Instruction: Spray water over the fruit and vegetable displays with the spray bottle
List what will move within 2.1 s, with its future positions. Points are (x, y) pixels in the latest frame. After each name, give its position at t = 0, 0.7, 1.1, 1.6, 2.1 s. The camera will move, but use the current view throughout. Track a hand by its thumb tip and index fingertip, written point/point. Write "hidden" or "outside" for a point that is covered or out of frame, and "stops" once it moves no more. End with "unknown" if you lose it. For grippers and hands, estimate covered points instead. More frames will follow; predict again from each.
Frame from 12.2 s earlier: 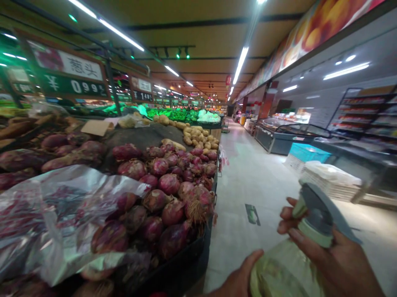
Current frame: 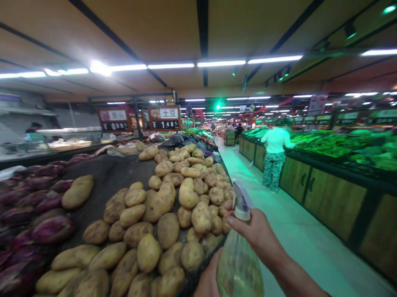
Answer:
clear yellowish spray bottle with grey trigger head: (239, 246) (237, 229) (235, 225) (220, 227) (194, 230)
right hand: (226, 217)/(226, 211) (224, 199)/(225, 193) (224, 195)/(225, 194) (204, 199)/(207, 194) (175, 202)/(179, 195)

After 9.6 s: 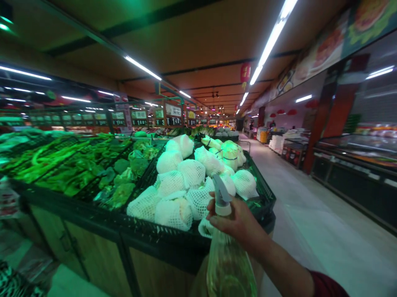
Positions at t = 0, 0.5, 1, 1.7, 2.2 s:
clear yellowish spray bottle with grey trigger head: (227, 247) (218, 199) (222, 177) (220, 174) (216, 174)
right hand: (210, 220)/(211, 207) (211, 175)/(213, 174) (215, 159)/(217, 157) (214, 163)/(214, 162) (208, 161)/(208, 160)

